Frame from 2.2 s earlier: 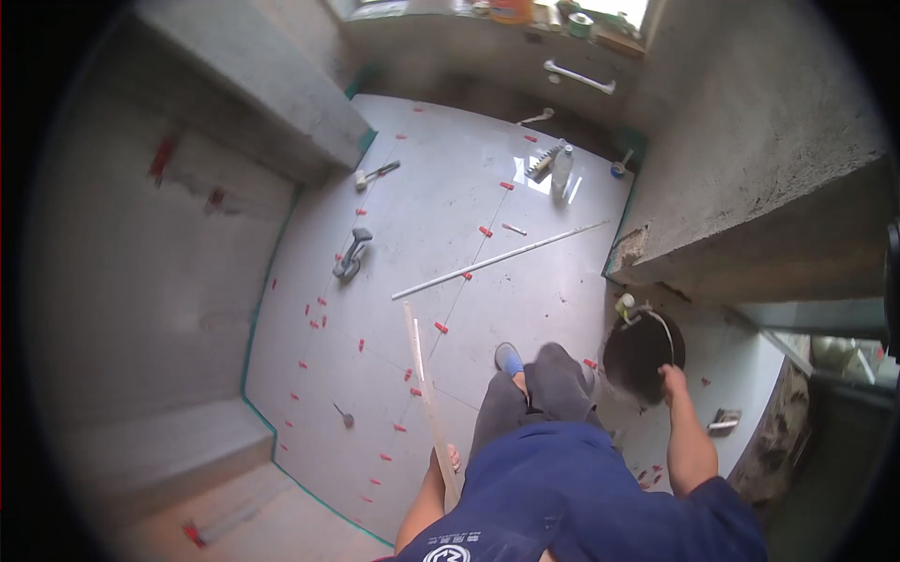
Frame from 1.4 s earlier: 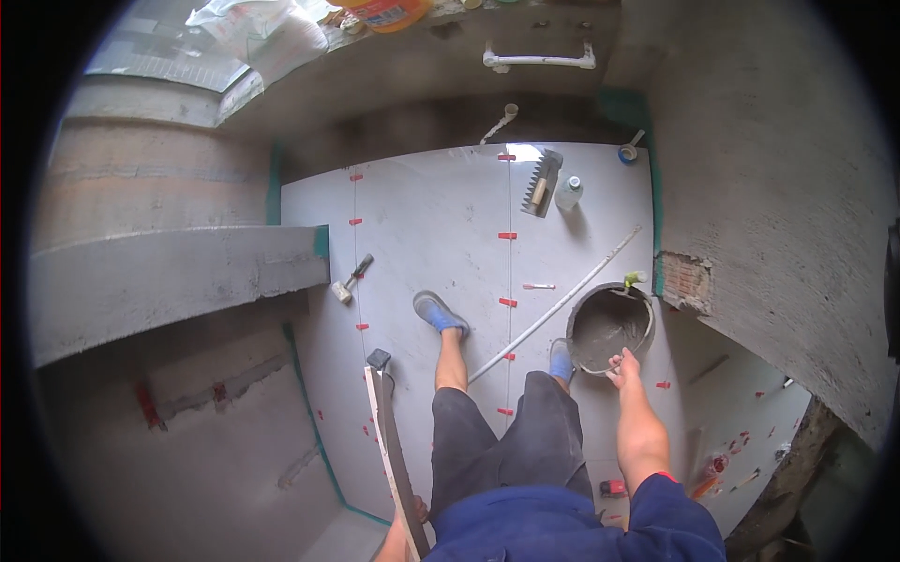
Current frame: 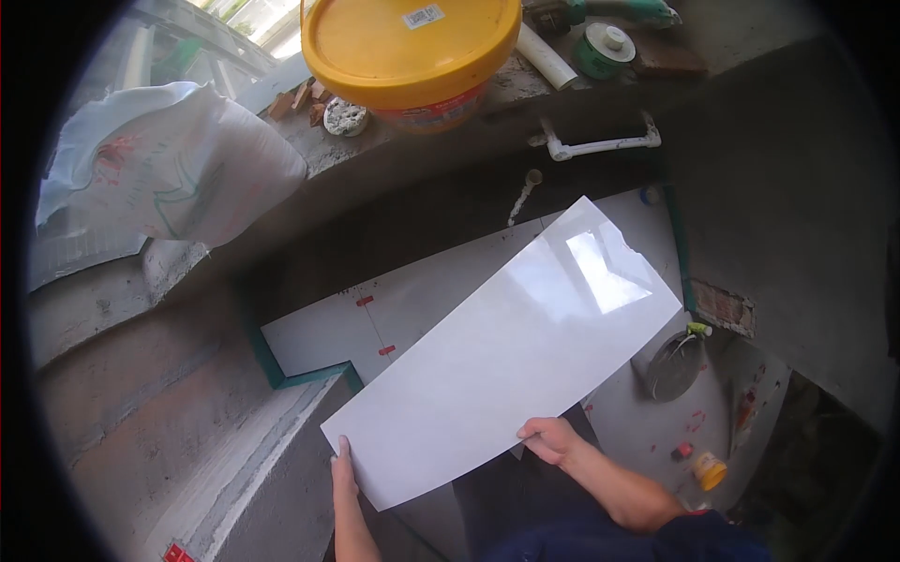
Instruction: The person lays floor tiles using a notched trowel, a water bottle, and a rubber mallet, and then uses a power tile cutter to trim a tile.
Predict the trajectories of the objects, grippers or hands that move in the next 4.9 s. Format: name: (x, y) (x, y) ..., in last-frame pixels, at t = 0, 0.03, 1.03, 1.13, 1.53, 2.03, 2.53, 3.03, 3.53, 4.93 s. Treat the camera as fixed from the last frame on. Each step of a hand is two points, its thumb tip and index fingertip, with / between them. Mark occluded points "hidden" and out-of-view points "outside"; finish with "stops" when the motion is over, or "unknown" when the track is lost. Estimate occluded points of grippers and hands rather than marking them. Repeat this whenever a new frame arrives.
large white floor tile: (499, 351) (500, 347) (432, 227) (432, 222) (434, 216) (437, 212) (438, 212) (441, 211) (442, 211) (436, 218)
left hand: (345, 437)/(334, 442) (341, 430)/(345, 438) (325, 262)/(330, 269) (327, 259)/(332, 264) (331, 251)/(335, 258) (334, 243)/(339, 251) (335, 235)/(335, 245) (335, 231)/(337, 241) (340, 235)/(336, 250) (332, 349)/(340, 362)
right hand: (522, 435)/(518, 429) (519, 428)/(514, 420) (474, 232)/(468, 238) (475, 229)/(470, 235) (478, 226)/(473, 231) (479, 223)/(474, 230) (478, 223)/(474, 234) (513, 211)/(517, 221) (526, 208)/(542, 207) (440, 270)/(450, 282)

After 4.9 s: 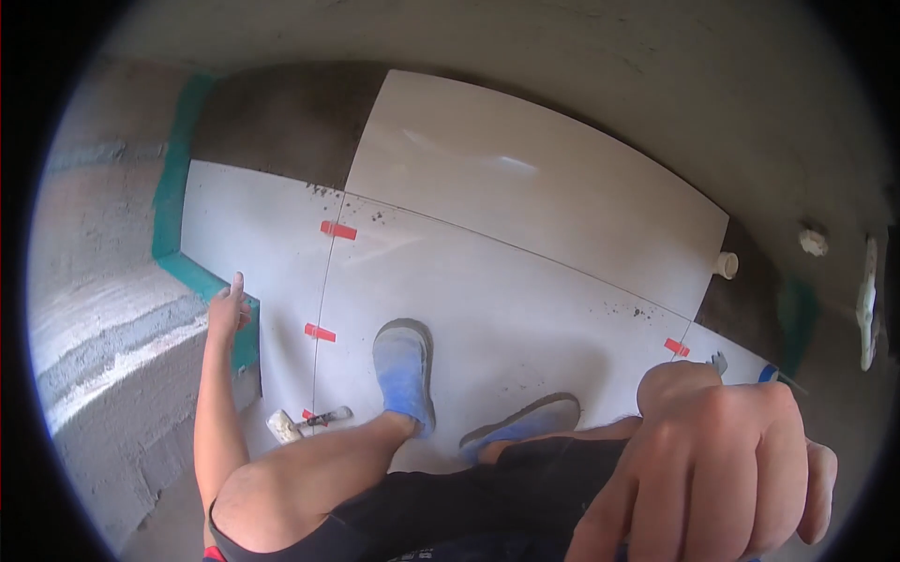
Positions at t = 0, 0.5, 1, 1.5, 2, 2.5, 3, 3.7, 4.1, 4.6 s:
large white floor tile: (534, 190) (534, 190) (534, 190) (542, 198) (536, 212) (483, 342) (477, 331) (462, 333) (460, 339) (455, 332)
notched trowel with wooden handle: (719, 362) (719, 362) (719, 362) (719, 362) (719, 362) (719, 362) (719, 362) (719, 362) (710, 393) (708, 326)
left hand: (235, 271)/(239, 298) (244, 283)/(248, 310) (296, 192)/(287, 216) (369, 119)/(355, 122) (334, 117)/(333, 135) (291, 224)/(303, 240) (301, 226)/(306, 241) (302, 248)/(292, 254) stops

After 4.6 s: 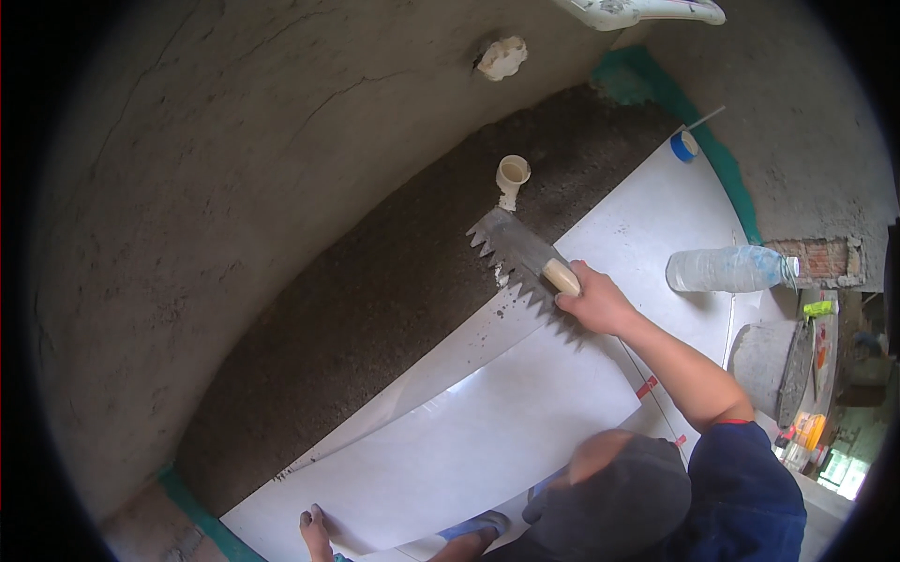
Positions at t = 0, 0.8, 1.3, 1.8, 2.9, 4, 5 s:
notched trowel with wooden handle: (532, 270) (483, 237) (584, 179) (480, 177) (496, 176) (626, 197) (615, 226)
clear plastic water bottle: (728, 270) (728, 270) (728, 270) (728, 270) (728, 270) (728, 270) (689, 240)
left hand: (312, 506)/(320, 516) (314, 508)/(322, 515) (315, 508)/(322, 519) (316, 509)/(322, 517) (320, 513)/(329, 527) (310, 506)/(314, 512) (293, 499)/(297, 504)
right hand: (562, 299)/(568, 277) (492, 241)/(511, 228) (594, 156)/(602, 163) (503, 155)/(526, 140) (492, 139)/(529, 134) (634, 198)/(641, 213) (716, 283)/(720, 229)

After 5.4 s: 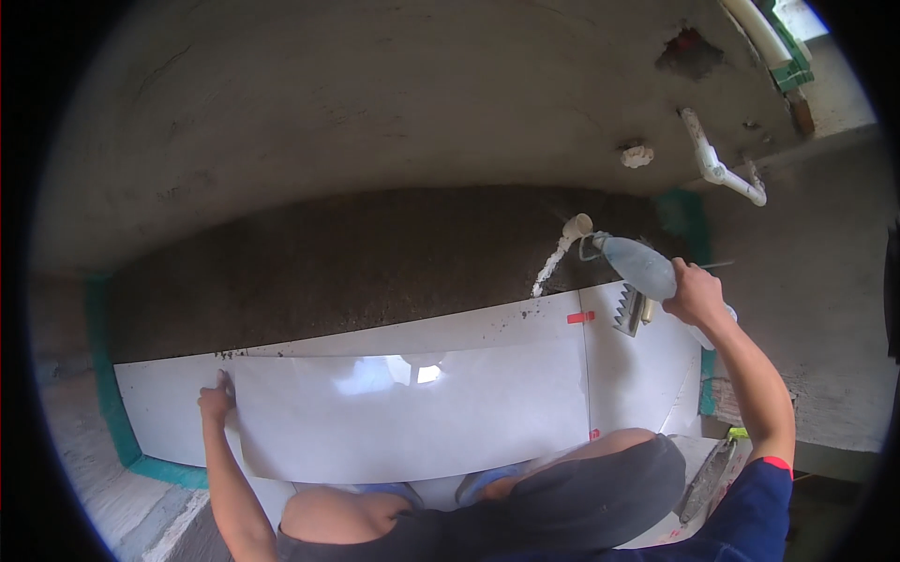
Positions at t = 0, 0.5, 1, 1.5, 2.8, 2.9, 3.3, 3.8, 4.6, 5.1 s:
clear plastic water bottle: (654, 277) (635, 284) (592, 274) (570, 224) (414, 179) (401, 185) (353, 241) (363, 271) (501, 260) (594, 287)
left hand: (233, 384)/(208, 389) (228, 367)/(211, 383) stops
right hand: (671, 306)/(675, 272) (664, 303)/(658, 266) (620, 290)/(603, 246) (615, 241)/(595, 197) (460, 183)/(441, 150) (451, 185)/(433, 153) (397, 226)/(381, 207) (404, 249)/(391, 243) (554, 261)/(541, 236) (631, 304)/(623, 271)

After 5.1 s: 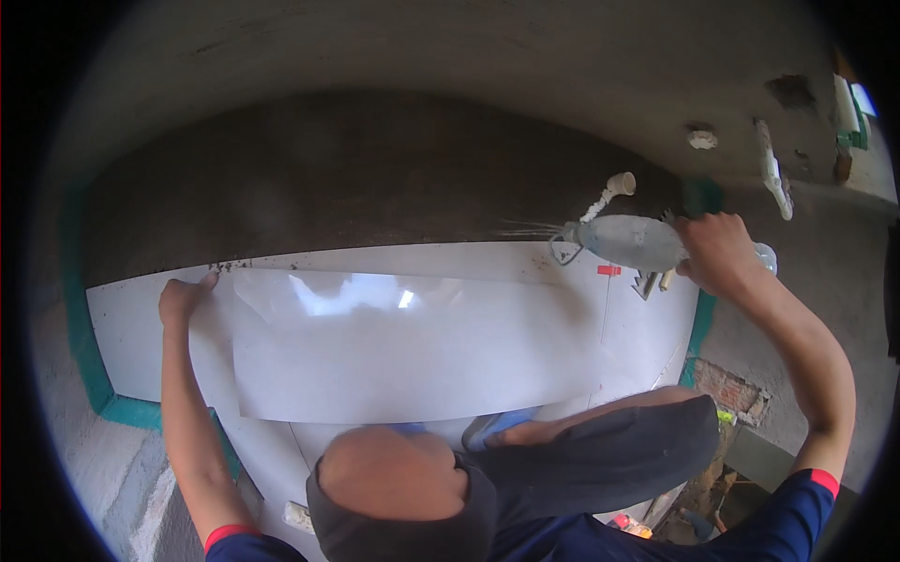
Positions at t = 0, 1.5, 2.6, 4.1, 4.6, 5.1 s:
clear plastic water bottle: (661, 246) (714, 267) (717, 266) (707, 200) (694, 179) (654, 155)
left hand: (213, 280)/(185, 294) (203, 279)/(181, 288) (196, 276)/(180, 281) (205, 277)/(178, 293) stops
right hand: (691, 270)/(689, 238) (734, 267)/(733, 268) (735, 266)/(734, 267) (726, 214)/(725, 193) (720, 198)/(717, 180) (686, 178)/(685, 152)

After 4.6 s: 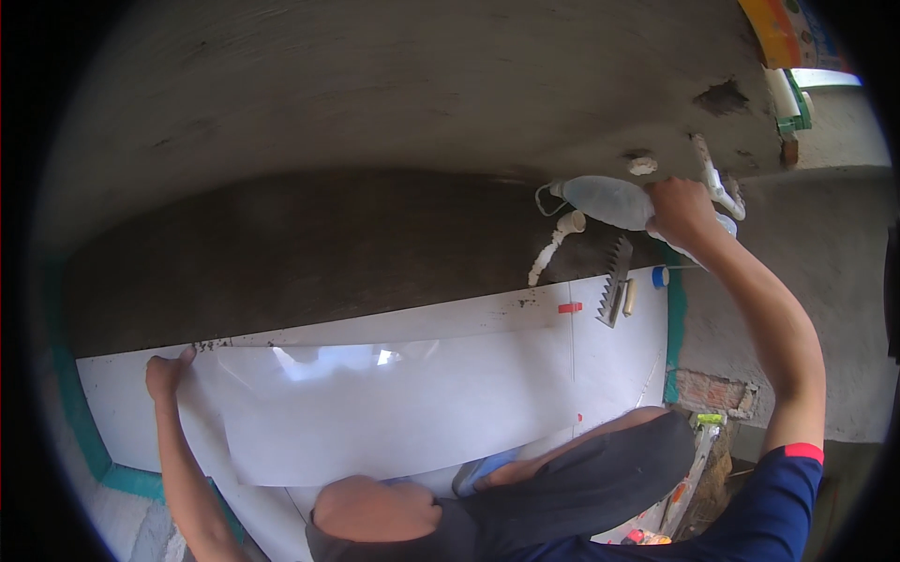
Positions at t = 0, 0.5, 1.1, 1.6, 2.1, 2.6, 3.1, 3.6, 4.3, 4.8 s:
clear plastic water bottle: (636, 208) (592, 195) (409, 185) (367, 286) (373, 312) (380, 341) (364, 345) (362, 309) (337, 278) (315, 294)
left hand: (191, 354)/(166, 370) (191, 353)/(166, 368) (197, 349)/(167, 364) (221, 334)/(192, 329) (361, 323)/(380, 310) (378, 354)/(384, 333) (370, 361)/(367, 334) (362, 324)/(367, 296) (329, 288)/(338, 268) (310, 303)/(312, 283)
right hand: (664, 221)/(659, 204) (625, 211)/(621, 187) (451, 190)/(443, 163) (386, 309)/(393, 270) (348, 317)/(376, 298) (353, 355)/(381, 315) (345, 362)/(363, 319) (343, 320)/(364, 282) (320, 279)/(338, 256) (297, 296)/(312, 270)

